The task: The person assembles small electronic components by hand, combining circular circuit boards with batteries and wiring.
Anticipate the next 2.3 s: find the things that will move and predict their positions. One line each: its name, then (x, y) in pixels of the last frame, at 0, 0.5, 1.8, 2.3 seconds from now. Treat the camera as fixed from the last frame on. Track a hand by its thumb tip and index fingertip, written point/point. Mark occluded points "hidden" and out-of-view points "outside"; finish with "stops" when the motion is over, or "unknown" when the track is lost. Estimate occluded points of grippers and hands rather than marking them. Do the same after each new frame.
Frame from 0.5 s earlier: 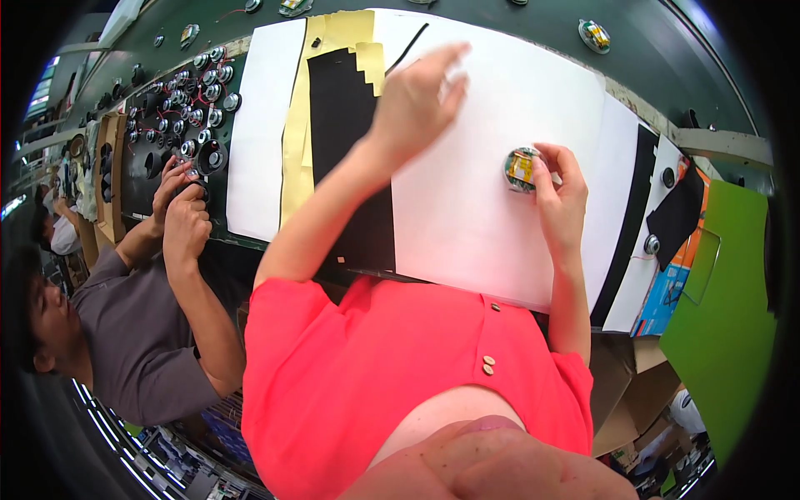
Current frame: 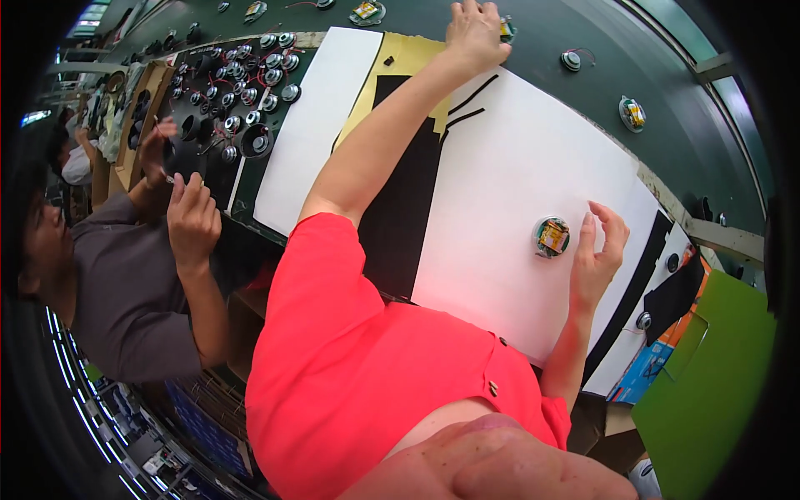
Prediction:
round circuit board with yellow battery: (504, 29) (554, 201) (501, 225) (508, 231)
round circuit board with yellow battery: (366, 12) (366, 12) hidden (426, 16)
left hand: (501, 35)/(493, 16) (552, 221)/(560, 181) (345, 7)/outside (449, 22)/(435, 2)
right hand: (592, 218)/(594, 206) (576, 209)/(575, 208) (510, 216)/(509, 213) (522, 225)/(523, 219)

